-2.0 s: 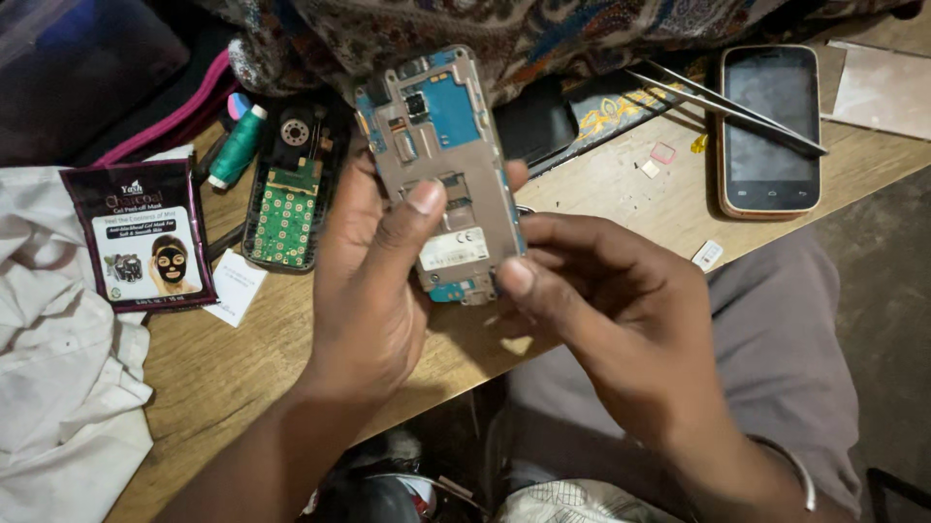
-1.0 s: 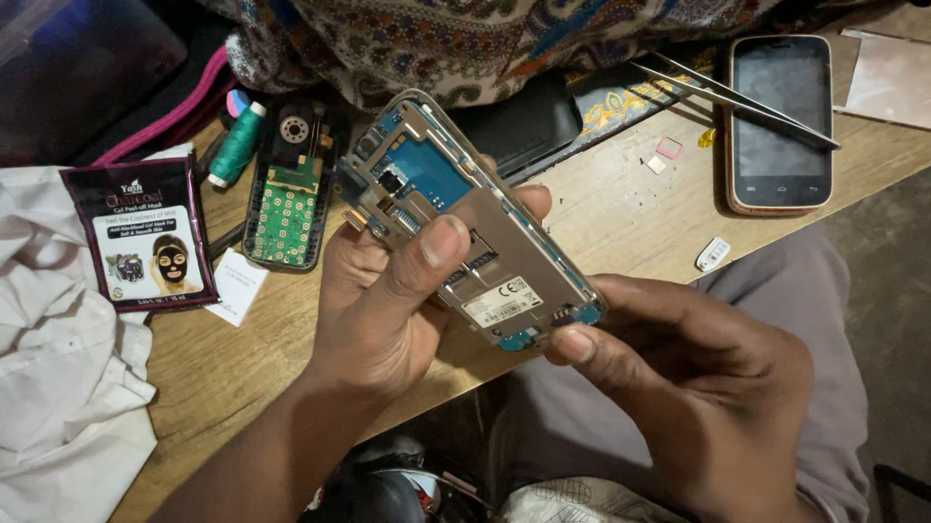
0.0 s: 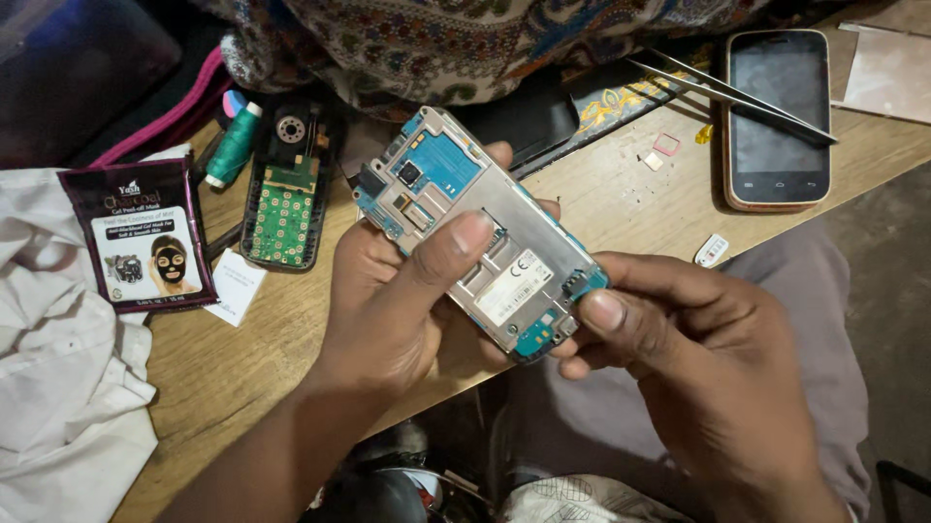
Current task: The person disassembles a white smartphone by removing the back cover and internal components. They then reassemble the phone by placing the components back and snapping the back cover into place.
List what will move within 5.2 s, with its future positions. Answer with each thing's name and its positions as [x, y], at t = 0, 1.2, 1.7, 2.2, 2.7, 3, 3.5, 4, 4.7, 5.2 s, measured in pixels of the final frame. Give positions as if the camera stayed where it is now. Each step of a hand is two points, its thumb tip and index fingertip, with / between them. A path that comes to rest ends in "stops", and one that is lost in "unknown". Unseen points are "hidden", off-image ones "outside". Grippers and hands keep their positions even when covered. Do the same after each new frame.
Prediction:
white plastic phone back frame: hidden hidden hidden [436, 236] [436, 236] [436, 236] [436, 236] [436, 236] [565, 186] [552, 224]
blue phone motherboard with metal shield: [479, 234] [472, 233] [473, 234] [533, 302] [574, 375] [581, 371] [481, 252] [410, 224] [412, 223] [432, 232]
white Samsung phone screen assembly: [479, 234] [472, 233] [473, 234] [533, 299] [574, 371] [581, 368] [481, 252] [410, 227] [412, 225] [432, 233]
left hand: [469, 225]/[499, 167] [474, 232]/[499, 167] [471, 227]/[498, 159] [555, 304]/[580, 250] [600, 391]/[585, 381] [593, 382]/[595, 377] [495, 253]/[534, 178] [365, 194]/[437, 123] [354, 176]/[445, 134] [396, 179]/[485, 140]
right hand: [611, 302]/[583, 264] [592, 313]/[572, 264] [587, 330]/[581, 267] [682, 256]/[697, 214] [631, 312]/[609, 293] [649, 305]/[618, 286] [704, 243]/[724, 197] [518, 248]/[543, 185] [666, 240]/[654, 206] [576, 337]/[617, 271]

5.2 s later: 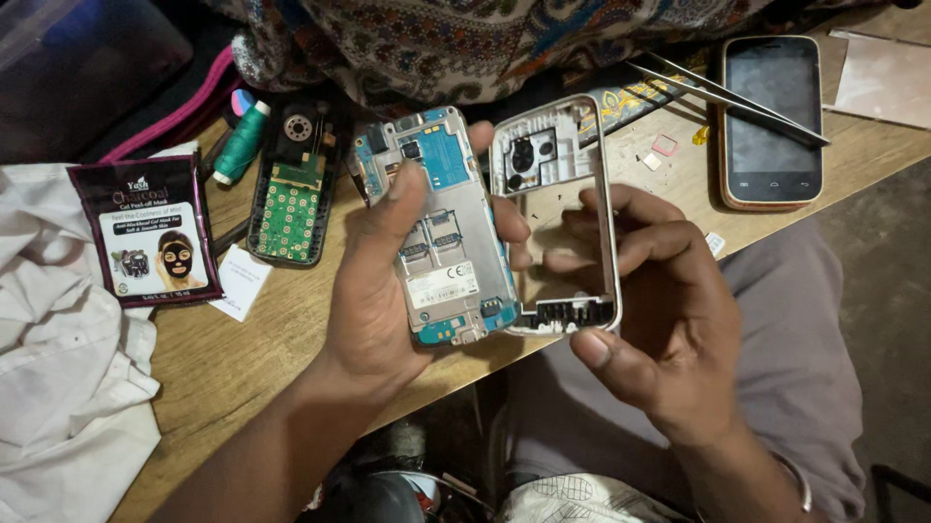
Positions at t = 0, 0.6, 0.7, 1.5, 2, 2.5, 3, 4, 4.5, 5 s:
white plastic phone back frame: [556, 215] [632, 278] [689, 269] [534, 262] [521, 274] [524, 273] [522, 275] [519, 276] [464, 245] [439, 222]
blue phone motherboard with metal shield: [436, 225] [475, 261] [476, 259] [509, 287] [508, 293] [513, 294] [512, 295] [512, 297] [465, 268] [448, 243]
white Samsung phone screen assembly: [436, 227] [475, 261] [476, 259] hidden hidden hidden hidden hidden hidden hidden
left hand: [403, 171]/[490, 136] [416, 179]/[547, 178] [408, 171]/[542, 175] [434, 181]/[553, 203] [445, 185]/[561, 194] [422, 186]/[544, 195] [417, 189]/[555, 200] [443, 196]/[553, 199] [383, 184]/[515, 173] [339, 178]/[464, 120]
right hand: [578, 330]/[619, 266] [626, 310]/[759, 160] [651, 418]/[805, 135] [471, 406]/[588, 130] [473, 405]/[543, 143] [476, 411]/[556, 149] [472, 412]/[535, 152] [477, 413]/[552, 154] [521, 407]/[636, 136] [529, 293]/[512, 264]

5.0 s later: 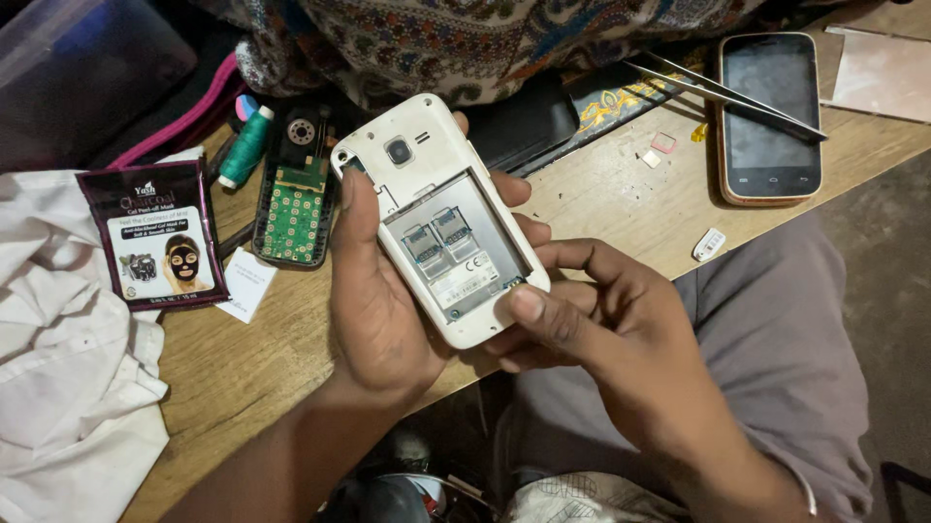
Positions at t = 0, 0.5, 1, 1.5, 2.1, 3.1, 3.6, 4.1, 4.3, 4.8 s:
white plastic phone back frame: [439, 222] [416, 229] [422, 230] [428, 219] [444, 220] [594, 200] [577, 228] [623, 217] [589, 253] [579, 294]
blue phone motherboard with metal shield: [448, 244] [429, 253] [434, 255] [428, 222] [448, 213] hidden hidden hidden hidden hidden
white Samsung phone screen assembly: hidden hidden hidden [432, 236] [444, 240] [581, 236] [572, 258] [607, 253] [584, 279] [575, 326]
left hand: [341, 182]/[462, 124] [317, 191]/[447, 151] [323, 192]/[454, 138] [324, 174]/[438, 150] [339, 165]/[441, 145] [496, 257]/[503, 192] [503, 287]/[499, 236] [503, 291]/[515, 204] [519, 296]/[544, 225] [552, 348]/[573, 265]
right hand: [528, 292]/[512, 264] [504, 317]/[486, 292] [511, 321]/[494, 287] [503, 325]/[537, 219] [530, 280]/[532, 234] [699, 223]/[706, 180] [685, 241]/[686, 196] [718, 226]/[717, 184] [655, 275]/[661, 213] [615, 315]/[634, 260]

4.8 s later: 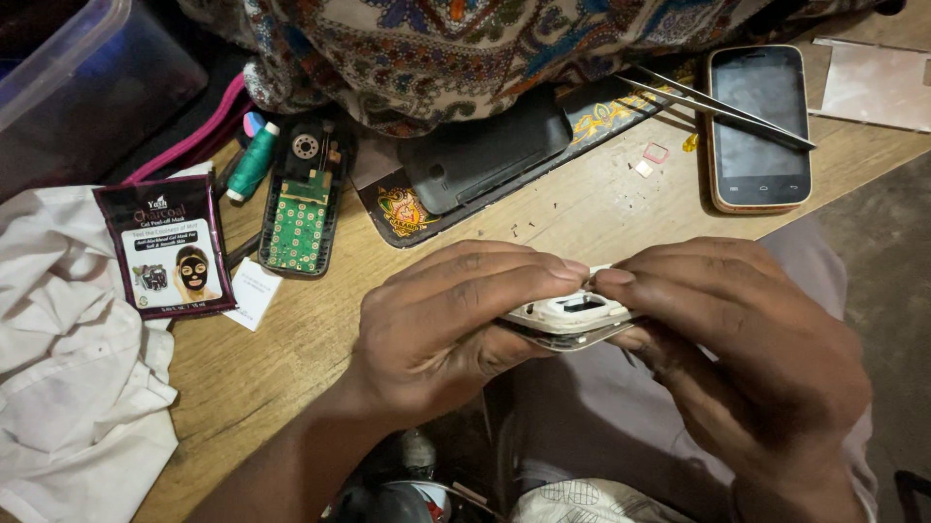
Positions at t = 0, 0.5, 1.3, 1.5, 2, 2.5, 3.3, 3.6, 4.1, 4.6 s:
white plastic phone back frame: [567, 308] [548, 275] [510, 315] [514, 309] [515, 318] [523, 318] [527, 313] [556, 340] [602, 358] [616, 300]
blue phone motherboard with metal shield: hidden hidden [502, 334] [506, 329] [505, 338] [512, 342] [516, 340] [536, 299] [574, 353] [601, 309]
white Samsung phone screen assembly: [564, 338] [527, 294] hidden hidden hidden hidden hidden [523, 307] [539, 355] [535, 325]
left hand: [541, 361]/[562, 280] [476, 264]/[494, 151] [422, 224]/[540, 185] [431, 225]/[538, 185] [443, 234]/[542, 191] [450, 233]/[539, 197] [464, 237]/[541, 196] [490, 301]/[583, 237] [539, 384]/[576, 284] [586, 394]/[558, 250]
right hand: [604, 328]/[619, 275] [511, 340]/[555, 266] [542, 305]/[564, 199] [538, 298]/[568, 197] [544, 308]/[568, 205] [539, 315]/[576, 213] [548, 308]/[588, 206] [567, 353]/[621, 251] [575, 380]/[625, 261] [611, 346]/[635, 234]

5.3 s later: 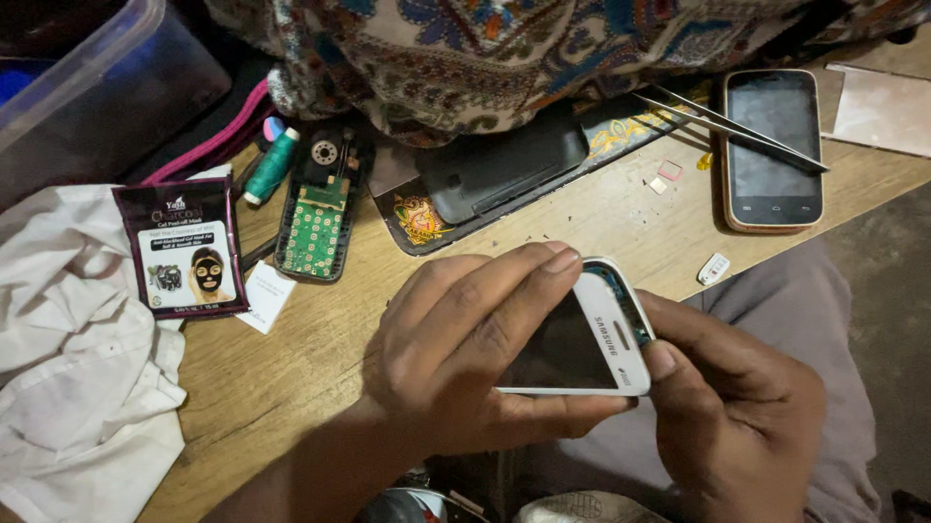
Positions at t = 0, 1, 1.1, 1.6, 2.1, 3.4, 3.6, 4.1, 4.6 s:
white plastic phone back frame: [628, 298] [601, 296] [502, 295] [449, 278] [447, 290] [437, 299] [433, 302] [454, 299] [652, 335]
blue phone motherboard with metal shield: [621, 298] hidden hidden [457, 294] [457, 306] [450, 323] [444, 325] [434, 309] [413, 296]
white Samsung phone screen assembly: [560, 337] [542, 289] [470, 292] hidden hidden hidden hidden [405, 310] [409, 302]
left hand: [622, 405]/[557, 266] [556, 352]/[539, 208] [450, 244]/[520, 179] [353, 227]/[426, 160] [348, 239]/[412, 174] [319, 287]/[364, 217] [354, 318]/[373, 240] [306, 257]/[363, 213] [290, 240]/[381, 214]
right hand: [656, 342]/[636, 305] [575, 385]/[614, 224] [494, 395]/[553, 213] [446, 409]/[478, 307] [457, 404]/[481, 321] [413, 368]/[458, 293] [409, 368]/[461, 304] [426, 367]/[518, 277] [673, 373]/[675, 272]

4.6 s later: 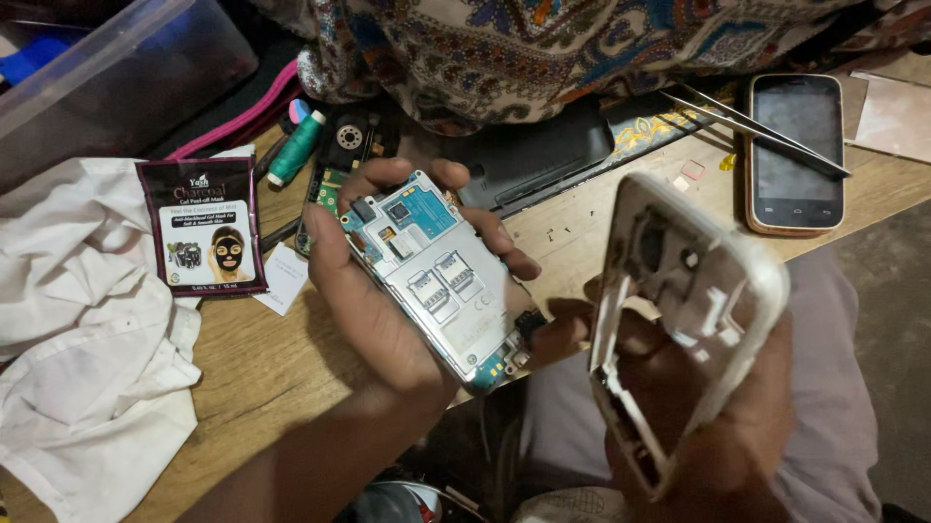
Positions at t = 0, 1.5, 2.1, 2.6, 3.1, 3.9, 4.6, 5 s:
white plastic phone back frame: [684, 331] [693, 239] [614, 240] [614, 240] [614, 240] [614, 240] hidden hidden
blue phone motherboard with metal shield: [441, 280] [594, 290] [620, 300] [626, 331] [623, 306] [581, 269] [680, 238] [683, 232]
white Samsung phone screen assembly: [436, 286] [591, 287] [612, 288] [621, 302] [616, 296] [554, 267] [545, 257] [543, 255]
left hand: [322, 216]/[413, 196] [591, 325]/[610, 247] [609, 350]/[629, 290] [616, 361]/[620, 299] [616, 327]/[626, 271] [521, 226]/[592, 192] [517, 228]/[574, 186] [515, 230]/[573, 204]
right hand: [714, 368]/[701, 272] [683, 259]/[694, 221] [689, 300]/[684, 250] [689, 333]/[690, 296] [692, 301]/[760, 236] [549, 357]/[615, 259] [774, 289]/[670, 237] [834, 269]/[667, 226]

